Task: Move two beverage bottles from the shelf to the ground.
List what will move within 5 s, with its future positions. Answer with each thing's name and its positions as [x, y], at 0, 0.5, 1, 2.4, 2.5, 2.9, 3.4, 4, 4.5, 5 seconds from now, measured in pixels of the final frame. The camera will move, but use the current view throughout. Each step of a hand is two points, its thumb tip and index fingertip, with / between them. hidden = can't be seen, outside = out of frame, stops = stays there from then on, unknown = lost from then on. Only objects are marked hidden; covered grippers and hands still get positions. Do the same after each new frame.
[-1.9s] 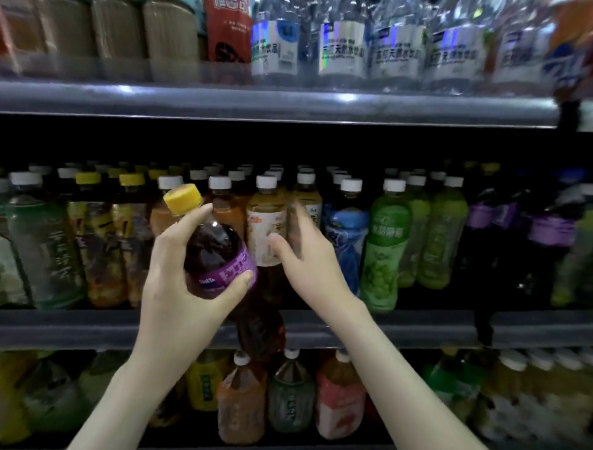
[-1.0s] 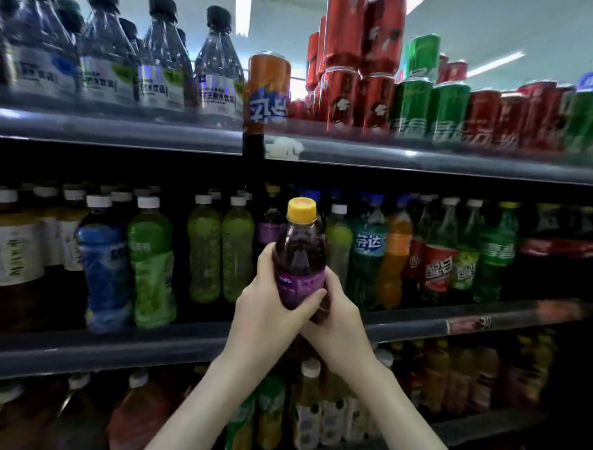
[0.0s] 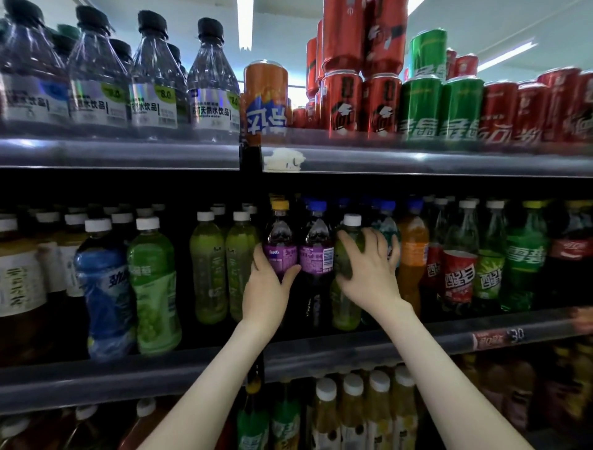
light green tea bottle with white cap: [348, 274] [361, 287] [242, 304] [173, 277] [209, 273] [203, 283] stops
left hand: [299, 264]/[259, 238] [307, 299]/[262, 252] [248, 342]/[211, 282] [108, 298]/[100, 255] [141, 301]/[128, 254] [157, 302]/[145, 255] [68, 301]/[46, 259] outside outside outside
right hand: [339, 272]/[341, 230] [348, 291]/[356, 254] [209, 333]/[216, 276] [134, 265]/[123, 214] [172, 261]/[166, 215] [174, 271]/[175, 227] [179, 271]/[162, 229] outside/[231, 424] outside outside

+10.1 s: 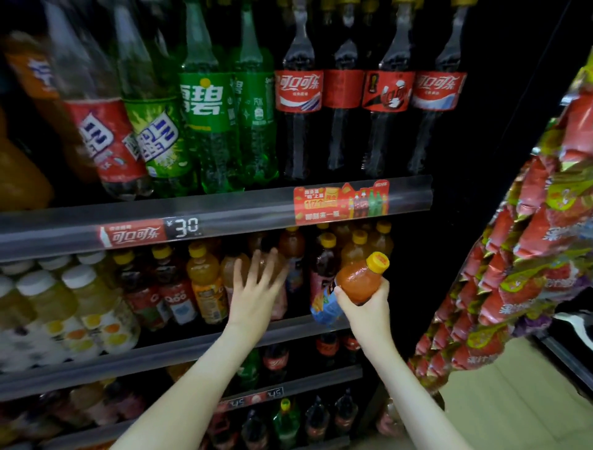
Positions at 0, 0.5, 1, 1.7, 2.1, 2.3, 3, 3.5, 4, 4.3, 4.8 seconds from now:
orange juice bottle with blue label and yellow cap: [350, 288] [305, 286] [303, 273] [314, 274] [314, 274] [314, 274] [314, 274] [314, 274] [314, 274] hidden hidden
left hand: [259, 309]/[277, 269] [256, 315]/[268, 290] [270, 346]/[277, 300] outside outside outside outside unknown
right hand: [334, 288]/[363, 269] [284, 293]/[312, 271] [293, 304]/[298, 258] outside outside outside outside unknown

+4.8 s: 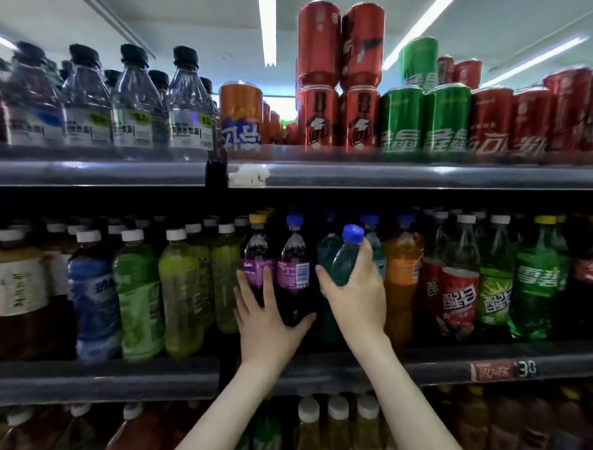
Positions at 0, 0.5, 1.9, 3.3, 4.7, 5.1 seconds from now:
orange Fanta bottle with blue cap: hidden hidden outside [453, 286] hidden hidden
left hand: [316, 312]/[260, 266] [307, 313]/[270, 274] outside [378, 304]/[330, 260] outside/[48, 439] outside
right hand: [316, 268]/[362, 236] [317, 299]/[352, 255] outside [451, 290]/[467, 277] outside/[144, 404] outside

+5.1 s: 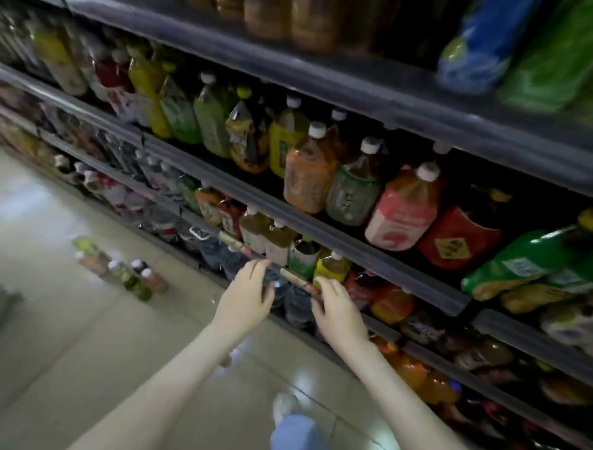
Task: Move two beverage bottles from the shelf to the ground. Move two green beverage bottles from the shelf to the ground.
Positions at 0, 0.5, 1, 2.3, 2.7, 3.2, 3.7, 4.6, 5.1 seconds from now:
light green tea bottle with white cap: [214, 352] [214, 352] [206, 348] outside outside outside outside outside outside
left hand: [271, 285]/[270, 262] [172, 324]/[174, 315] [170, 354]/[173, 346] outside outside outside outside outside outside
right hand: [313, 297]/[315, 275] [218, 321]/[210, 305] [208, 363]/[206, 351] outside outside outside outside outside outside

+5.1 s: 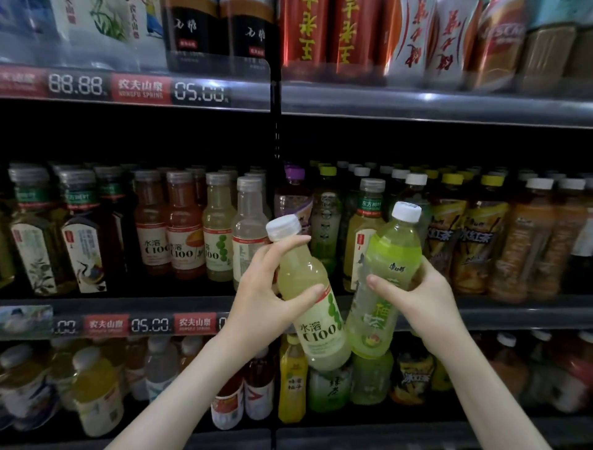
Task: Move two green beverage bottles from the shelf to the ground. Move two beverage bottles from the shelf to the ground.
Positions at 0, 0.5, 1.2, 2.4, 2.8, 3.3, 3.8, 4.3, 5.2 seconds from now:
light green tea bottle with white cap: [385, 281] [362, 384] outside outside stops
pale yellow-green C100 drink bottle: [310, 295] [317, 408] outside outside stops
yellow tea bottle with green neck band and grey cap: [364, 237] [364, 237] [364, 237] [364, 237] [364, 237] [364, 238] [370, 264] [432, 324] outside
left hand: [323, 290]/[312, 237] [334, 396]/[320, 318] outside outside [367, 303]/[356, 278] [319, 265]/[308, 216] [368, 271]/[357, 234] [450, 363]/[418, 300] outside
right hand: [366, 280]/[381, 256] [344, 393]/[352, 356] outside outside [390, 282]/[402, 242] [348, 227]/[358, 187] [352, 269]/[357, 241] [432, 310]/[440, 278] outside

